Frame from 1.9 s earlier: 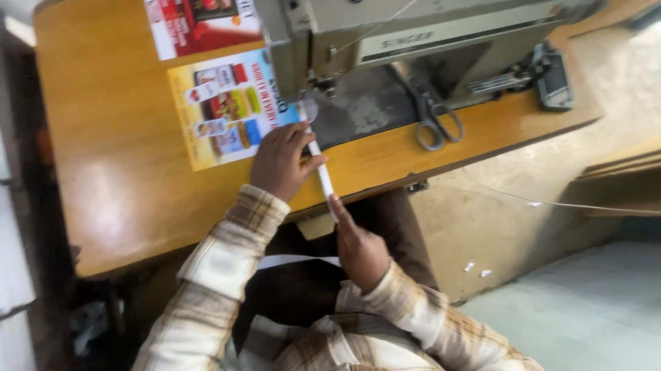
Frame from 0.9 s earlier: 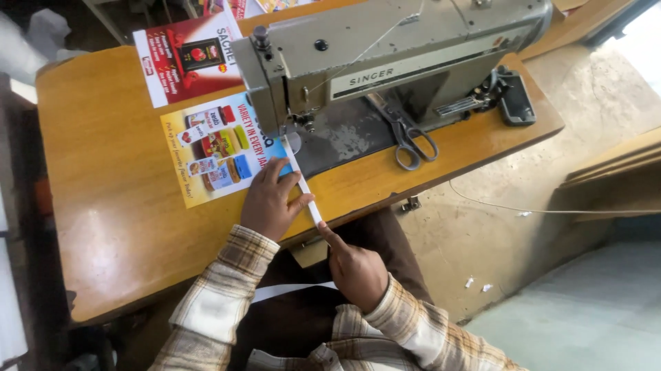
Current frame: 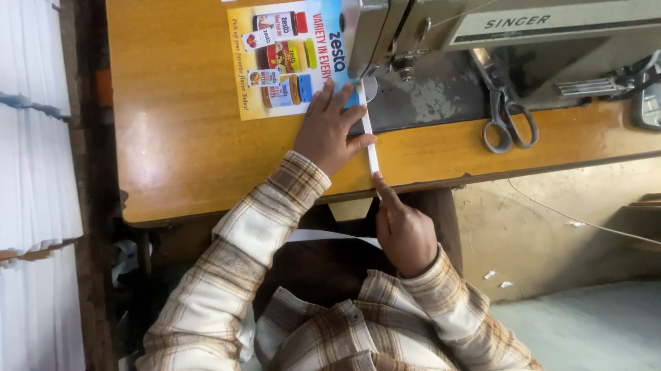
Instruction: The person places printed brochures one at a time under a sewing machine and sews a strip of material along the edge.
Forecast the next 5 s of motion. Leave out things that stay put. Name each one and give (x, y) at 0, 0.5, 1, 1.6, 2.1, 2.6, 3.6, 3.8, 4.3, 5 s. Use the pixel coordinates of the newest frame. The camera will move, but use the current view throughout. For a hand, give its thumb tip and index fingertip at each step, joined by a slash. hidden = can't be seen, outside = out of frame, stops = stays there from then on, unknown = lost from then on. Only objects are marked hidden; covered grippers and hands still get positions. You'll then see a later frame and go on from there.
purple and orange Kadogo brochure: hidden hidden hidden hidden hidden hidden outside outside (66, 166) (220, 141)
left hand: (379, 138)/(363, 106) (371, 130)/(364, 104) (375, 185)/(380, 172) (370, 271)/(373, 243) unknown
right hand: (384, 207)/(376, 172) (383, 201)/(380, 176) (385, 215)/(383, 187) (385, 216)/(383, 189) (381, 216)/(384, 188) (384, 216)/(384, 189) (377, 215)/(383, 195) (374, 217)/(380, 188) (373, 218)/(378, 191) (380, 214)/(375, 186)

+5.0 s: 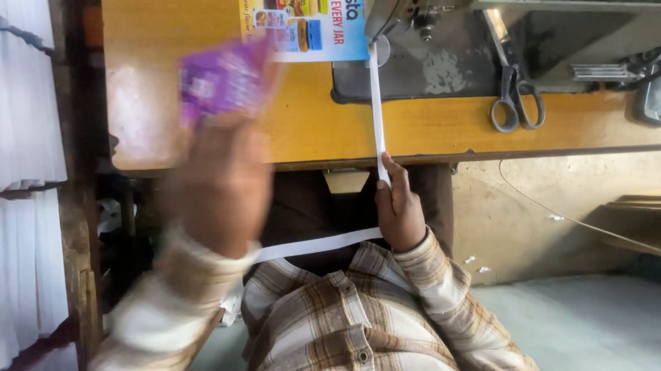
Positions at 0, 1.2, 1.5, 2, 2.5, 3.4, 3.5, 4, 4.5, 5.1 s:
purple and orange Kadogo brochure: (229, 85) (311, 133) (310, 132) (310, 128) (309, 114) (311, 103) (309, 100) (307, 75) (306, 55) (305, 38)
long white fabric strip: (380, 139) (381, 141) (379, 140) (378, 128) (379, 129) (378, 132) (378, 129) (377, 123) (374, 98) (372, 70)
left hand: (248, 131)/(248, 125) (372, 125)/(371, 111) (369, 118)/(381, 88) (386, 137)/(376, 100) (382, 120)/(374, 88) (384, 145)/(376, 114) (383, 144)/(376, 114) (372, 128)/(371, 114) (370, 112)/(372, 109) (369, 79)/(364, 76)
right hand: (383, 185)/(382, 155) (385, 180)/(388, 151) (382, 182)/(385, 153) (382, 182)/(383, 155) (380, 171)/(383, 143) (388, 183)/(381, 155) (389, 182)/(380, 154) (387, 161)/(379, 134) (385, 132)/(375, 110) (380, 102)/(370, 83)

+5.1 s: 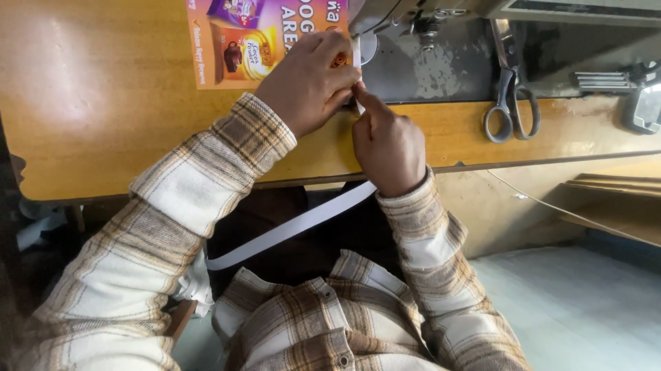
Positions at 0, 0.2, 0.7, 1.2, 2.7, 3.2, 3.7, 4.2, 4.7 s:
purple and orange Kadogo brochure: (274, 33) (270, 31) (271, 43) (274, 51) (271, 21) stops
yellow milk biscuit brochure: hidden hidden hidden hidden outside outside outside (269, 164) (285, 171)
long white fabric strip: (357, 77) (357, 70) (362, 123) (366, 155) (363, 160) (363, 164) (364, 161) (364, 145) (368, 167)
left hand: (355, 87)/(348, 83) (353, 83)/(346, 82) (357, 100)/(363, 92) (371, 126)/(363, 104) outside unknown
right hand: (367, 116)/(355, 91) (366, 110)/(356, 83) (375, 163)/(365, 138) (374, 213)/(371, 185) (368, 221)/(369, 191) (360, 225)/(362, 189) (367, 221)/(367, 186) (368, 222)/(370, 186) (378, 218)/(373, 185)

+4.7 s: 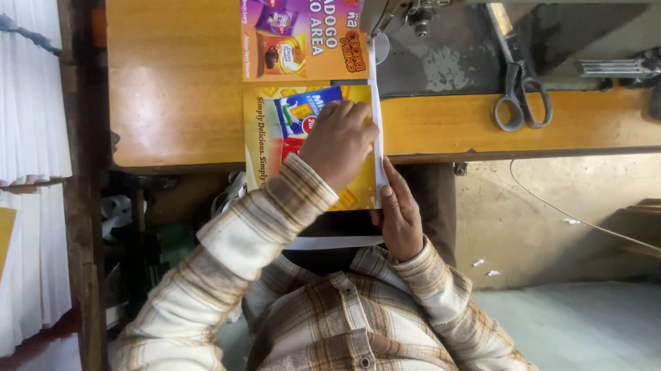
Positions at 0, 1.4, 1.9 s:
yellow milk biscuit brochure: (309, 147) (309, 147) (308, 124)
long white fabric strip: (379, 142) (377, 147) (375, 127)
left hand: (366, 143)/(369, 136) (385, 136)/(376, 105) (381, 114)/(374, 80)
right hand: (387, 188)/(384, 159) (377, 186)/(373, 155) (384, 166)/(381, 139)

